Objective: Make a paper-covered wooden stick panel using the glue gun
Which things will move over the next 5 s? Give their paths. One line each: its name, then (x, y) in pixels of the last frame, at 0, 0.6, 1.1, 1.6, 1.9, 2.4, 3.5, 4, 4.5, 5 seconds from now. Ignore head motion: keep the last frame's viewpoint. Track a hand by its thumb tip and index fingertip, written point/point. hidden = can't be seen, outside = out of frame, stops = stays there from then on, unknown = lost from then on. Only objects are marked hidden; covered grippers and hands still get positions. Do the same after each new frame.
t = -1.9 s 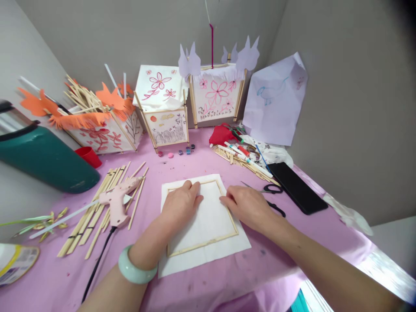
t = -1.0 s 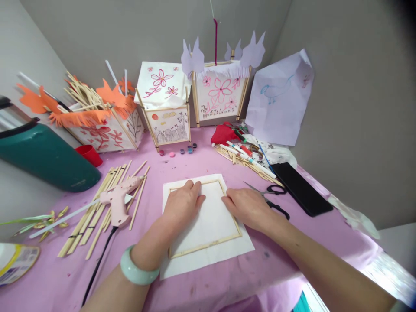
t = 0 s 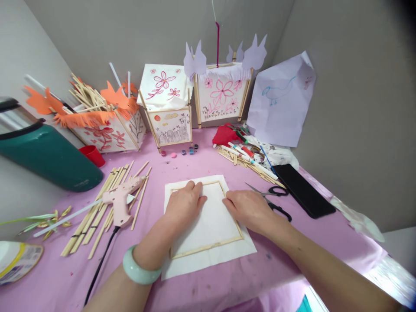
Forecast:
left hand: (203, 196)/(200, 192) (203, 196)/(202, 190) (204, 185)/(206, 184) (206, 182)/(207, 185) (205, 182)/(207, 185) (205, 182)/(207, 185) (204, 187)/(211, 180) (235, 243)/(238, 246) (231, 238)/(237, 244) (230, 240)/(237, 245)

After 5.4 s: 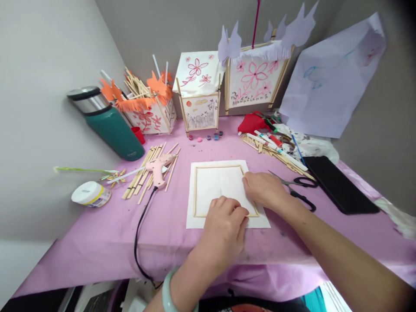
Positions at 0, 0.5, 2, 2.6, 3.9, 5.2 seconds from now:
pink hot glue gun: (157, 168) (157, 168) (157, 168) (155, 167) (222, 160) (221, 162)
left hand: (243, 216)/(248, 217) (195, 219)/(200, 217) (239, 219)/(246, 220) (164, 170)/(153, 171) (232, 169)/(228, 170) (225, 172)/(219, 172)

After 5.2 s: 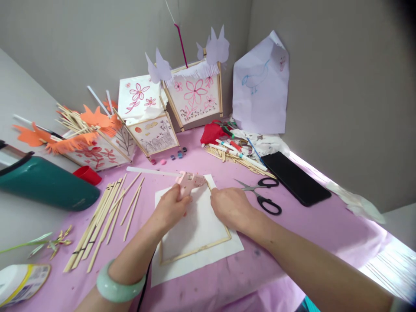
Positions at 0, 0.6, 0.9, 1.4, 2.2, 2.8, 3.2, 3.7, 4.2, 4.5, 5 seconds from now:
pink hot glue gun: (186, 185) (186, 185) (186, 185) (187, 184) (179, 200) (197, 240) (199, 241) (199, 241) (191, 241) (178, 246) (116, 215)
left hand: (190, 196)/(184, 198) (190, 197)/(184, 198) (189, 198)/(184, 199) (189, 197)/(186, 199) (185, 215)/(181, 215) (192, 260)/(184, 270) (196, 260)/(187, 267) (195, 259)/(185, 270) (196, 262)/(184, 285) (185, 269)/(180, 285) (116, 238)/(126, 220)
right hand: (218, 199)/(217, 200) (216, 199)/(217, 200) (216, 199)/(217, 200) (219, 200)/(217, 200) (215, 196)/(220, 203) (226, 200)/(233, 208) stops

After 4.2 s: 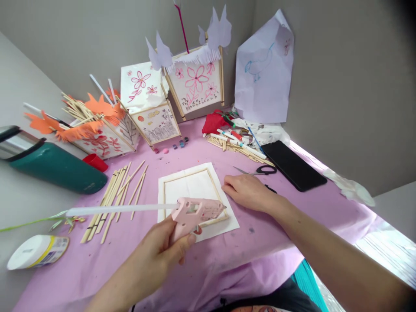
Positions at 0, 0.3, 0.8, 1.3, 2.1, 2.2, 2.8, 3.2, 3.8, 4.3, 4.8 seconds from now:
pink hot glue gun: (190, 216) (181, 217) (132, 190) (101, 203) (104, 209) stops
left hand: (195, 232)/(184, 251) (184, 235)/(181, 250) (124, 211)/(133, 198) (104, 212)/(99, 202) (182, 175)/(188, 173) (184, 175)/(189, 174) stops
right hand: (225, 184)/(230, 191) (224, 184)/(231, 192) (223, 186)/(230, 193) (221, 182)/(226, 190) (214, 183)/(220, 191) stops

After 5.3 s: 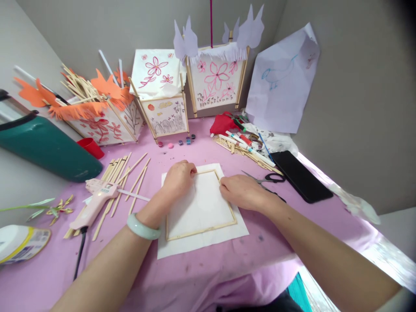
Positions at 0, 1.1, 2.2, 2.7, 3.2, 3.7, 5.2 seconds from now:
left hand: (192, 172)/(196, 173) (214, 226)/(220, 230) (213, 226)/(219, 232) (213, 226)/(219, 230) (213, 225)/(219, 230) (214, 230)/(220, 230) (170, 198)/(174, 192)
right hand: (223, 185)/(226, 193) (226, 192)/(231, 200) (226, 191)/(229, 198) (226, 192)/(229, 198) (226, 194)/(230, 199) (224, 195)/(230, 199) (222, 187)/(229, 196)

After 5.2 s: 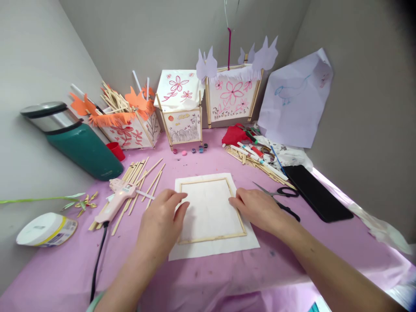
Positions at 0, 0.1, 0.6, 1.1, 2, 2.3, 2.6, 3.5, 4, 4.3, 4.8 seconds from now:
left hand: (184, 202)/(187, 196) (197, 189)/(199, 186) (213, 177)/(217, 181) (213, 178)/(217, 181) (214, 178)/(216, 181) (214, 178)/(217, 180) (213, 196)/(214, 196) (217, 234)/(220, 242) (218, 235)/(221, 241) (218, 234)/(220, 241) (218, 238)/(221, 240)
right hand: (234, 196)/(240, 206) (232, 196)/(239, 204) (235, 194)/(237, 202) (235, 197)/(237, 203) (233, 197)/(236, 201) (232, 195)/(235, 200) (233, 201)/(240, 209) (237, 210)/(242, 216) (239, 211)/(244, 217) (238, 213)/(243, 216) (254, 226)/(259, 232)

